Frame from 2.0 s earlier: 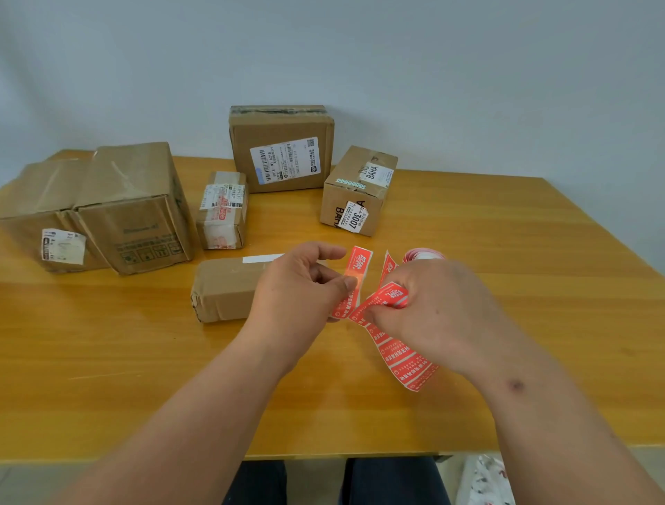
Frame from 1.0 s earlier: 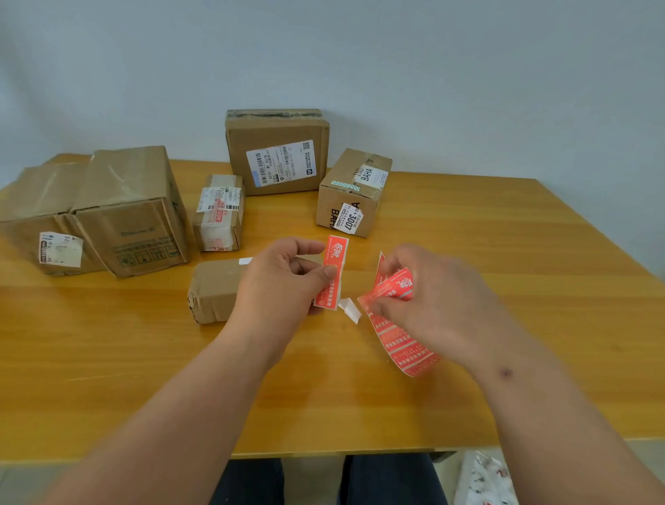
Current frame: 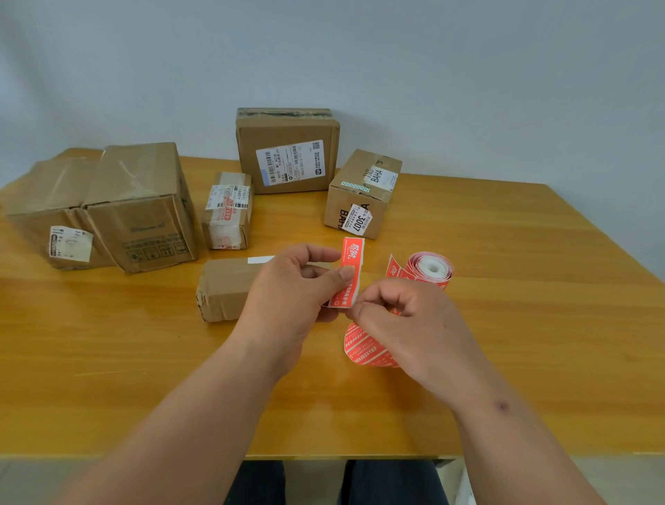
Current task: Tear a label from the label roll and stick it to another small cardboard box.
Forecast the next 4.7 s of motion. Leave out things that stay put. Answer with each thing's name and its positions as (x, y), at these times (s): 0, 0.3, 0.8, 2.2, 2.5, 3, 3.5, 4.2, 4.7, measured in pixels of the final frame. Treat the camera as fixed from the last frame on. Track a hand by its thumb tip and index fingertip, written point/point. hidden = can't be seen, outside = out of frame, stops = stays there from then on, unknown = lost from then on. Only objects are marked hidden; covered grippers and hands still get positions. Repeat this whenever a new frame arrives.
red label sticker: (347, 273) (344, 267) (344, 258) (310, 267) (267, 231) (264, 237) (261, 243) (255, 242) (255, 237)
white label backing paper: hidden hidden hidden (353, 295) (423, 255) hidden hidden hidden hidden
left hand: (355, 266)/(345, 253) (353, 259)/(342, 247) (354, 249)/(345, 238) (280, 256)/(288, 263) (238, 232)/(248, 235) (255, 233)/(264, 232) (223, 231)/(228, 226) (231, 243)/(235, 248) (227, 228)/(230, 233)
right hand: (354, 307)/(354, 323) (357, 290)/(345, 285) (353, 290)/(353, 309) (373, 303)/(376, 314) (417, 264)/(421, 291) (343, 199)/(340, 210) (287, 236)/(292, 207) (275, 228)/(278, 223) (277, 222)/(285, 217)

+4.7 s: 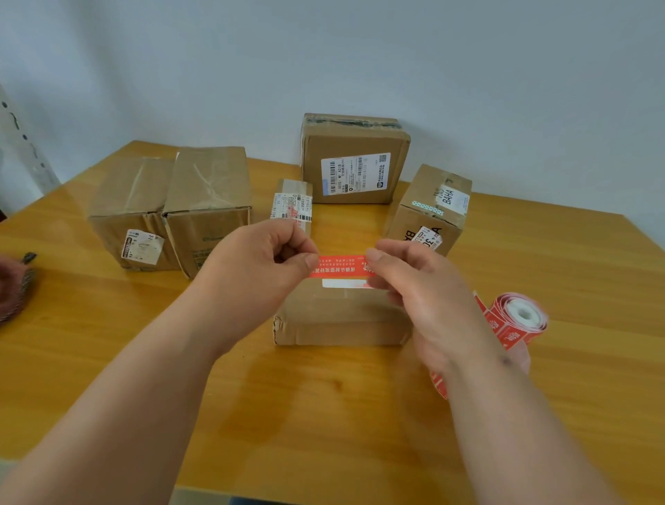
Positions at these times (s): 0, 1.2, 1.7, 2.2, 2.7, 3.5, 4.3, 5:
small plain cardboard box with narrow white label: (341, 312) (341, 312) (341, 312) (341, 312) (341, 312) (341, 312) (343, 319) (362, 228)
red label sticker: (341, 267) (349, 294) (350, 296) (350, 299) (348, 296) (354, 300) (349, 301) (371, 232)
left hand: (315, 255)/(320, 262) (341, 280)/(331, 283) (338, 280)/(331, 280) (339, 283)/(310, 271) (333, 269)/(313, 272) (337, 288)/(319, 268) (311, 289)/(320, 274) (320, 253)/(317, 205)
right hand: (365, 251)/(369, 244) (365, 272)/(362, 278) (363, 275)/(360, 278) (362, 277)/(372, 278) (371, 264)/(391, 253) (378, 289)/(379, 265) (359, 334)/(367, 274) (356, 235)/(382, 212)

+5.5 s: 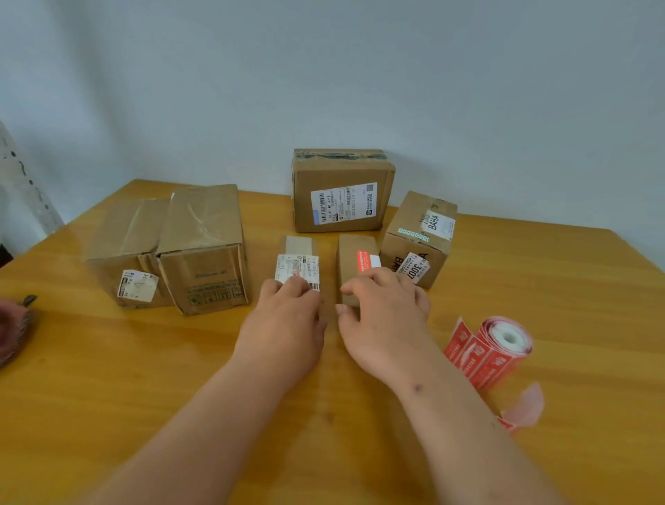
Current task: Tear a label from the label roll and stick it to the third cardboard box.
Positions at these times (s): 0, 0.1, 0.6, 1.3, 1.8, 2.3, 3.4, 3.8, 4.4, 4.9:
small plain cardboard box with narrow white label: (357, 262) (367, 278) (419, 325) stops
small taped cardboard box with shipping label: (297, 268) (301, 291) (342, 454) (390, 472) stops
strip of red labels: (522, 410) (522, 410) (482, 438) (476, 430) (478, 445) (468, 458) (475, 460) (471, 447) (494, 459) (498, 456)
red label sticker: (364, 261) (368, 270) (384, 285) stops
red label sticker: hidden hidden hidden (433, 417) (439, 432) (426, 441) (429, 422) (429, 404) (432, 398) (439, 394)
left hand: (328, 310)/(325, 291) (340, 333)/(339, 312) (410, 385)/(425, 363) (438, 374)/(453, 364) (461, 384)/(458, 390) (459, 384)/(448, 407) (457, 368)/(447, 396) (478, 379)/(464, 395) (463, 361)/(453, 385) (461, 370)/(448, 392)
right hand: (339, 295)/(336, 280) (346, 307)/(342, 293) (474, 352)/(463, 345) (509, 401)/(512, 413) (456, 379)/(467, 397) (447, 394)/(472, 418) (446, 404)/(477, 420) (448, 403)/(467, 405) (442, 402)/(475, 410) (442, 398)/(493, 429)

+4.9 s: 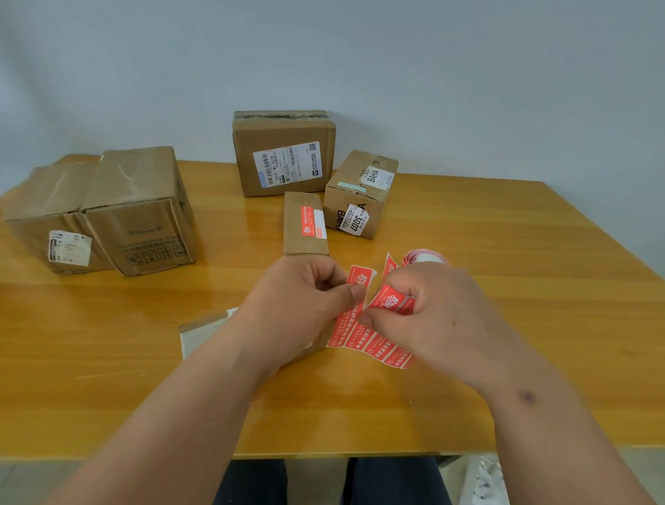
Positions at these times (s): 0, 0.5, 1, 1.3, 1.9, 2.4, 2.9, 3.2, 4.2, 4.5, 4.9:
strip of red labels: (382, 335) (385, 327) (387, 322) (404, 316) (405, 395) stops
red label sticker: (351, 306) (350, 298) (340, 280) (325, 273) (345, 291) (345, 295) (348, 300) (356, 301) (332, 266) (317, 266) (316, 254)
white label backing paper: hidden hidden hidden hidden hidden hidden hidden hidden (373, 288) (357, 308) (363, 295)
left hand: (370, 283)/(359, 304) (367, 286)/(354, 299) (349, 272)/(342, 285) (334, 264)/(330, 274) (361, 281)/(348, 295) (362, 288)/(349, 299) (367, 293)/(352, 304) (356, 278)/(346, 273) (298, 234)/(312, 255) (292, 230)/(306, 249) (306, 239)/(320, 257)
right hand: (355, 309)/(393, 326) (357, 310)/(386, 316) (362, 309)/(388, 312) (386, 302)/(401, 290) (370, 257)/(363, 273) (378, 260)/(370, 274) (380, 266)/(375, 285) (380, 264)/(375, 284) (397, 287)/(401, 307) (411, 294)/(412, 306) (348, 272)/(344, 263)

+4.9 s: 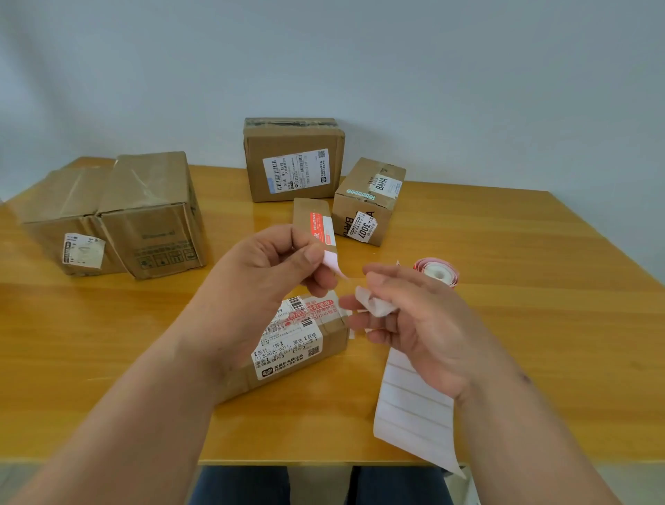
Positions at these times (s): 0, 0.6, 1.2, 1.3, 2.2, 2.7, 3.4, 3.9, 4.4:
red label sticker: (331, 262) (332, 275) (296, 295) (284, 304) (272, 302) (279, 316) (283, 318) (284, 323) (284, 326)
left hand: (323, 247)/(335, 265) (300, 253)/(310, 271) (267, 277)/(283, 291) (267, 297)/(273, 294) (248, 289)/(252, 296) (255, 305)/(249, 289) (263, 308)/(253, 296) (265, 311)/(253, 301) (277, 321)/(242, 303)
right hand: (361, 280)/(356, 271) (378, 291)/(359, 289) (320, 277)/(317, 269) (309, 279)/(307, 275) (298, 277)/(288, 284) (299, 289)/(290, 295) (302, 288)/(293, 292) (297, 298)/(294, 298) (299, 301)/(297, 283)

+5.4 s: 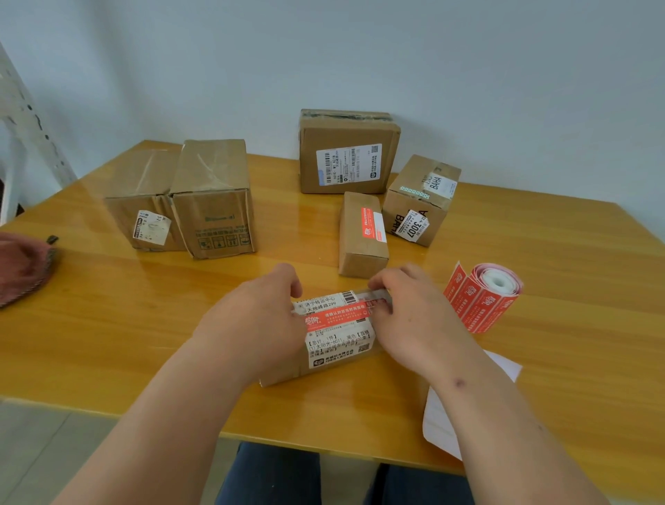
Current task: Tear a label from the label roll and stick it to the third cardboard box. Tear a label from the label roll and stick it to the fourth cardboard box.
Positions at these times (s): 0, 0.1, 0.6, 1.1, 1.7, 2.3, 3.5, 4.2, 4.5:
small taped cardboard box with shipping label: (328, 336) (328, 336) (330, 335) (330, 336) (328, 321) (333, 314) (322, 302) stops
strip of red labels: (447, 416) (447, 416) (447, 416) (447, 416) (447, 416) (447, 416) (507, 334) (493, 334) (447, 336)
red label sticker: (336, 317) (335, 316) (335, 319) (336, 319) (323, 324) (309, 330) hidden hidden hidden
left hand: (299, 306)/(296, 291) (308, 300)/(295, 289) (325, 297)/(296, 290) (302, 290)/(296, 278) (302, 284)/(297, 296) (289, 255)/(267, 254) (431, 306)/(429, 312) (443, 315)/(439, 319) (442, 307)/(428, 312)
right hand: (371, 292)/(364, 277) (361, 284)/(361, 275) (354, 287)/(366, 282) (378, 283)/(370, 281) (364, 287)/(371, 273) (388, 288)/(392, 278) (550, 280)/(536, 285) (536, 284)/(522, 288) (489, 297)/(473, 263)

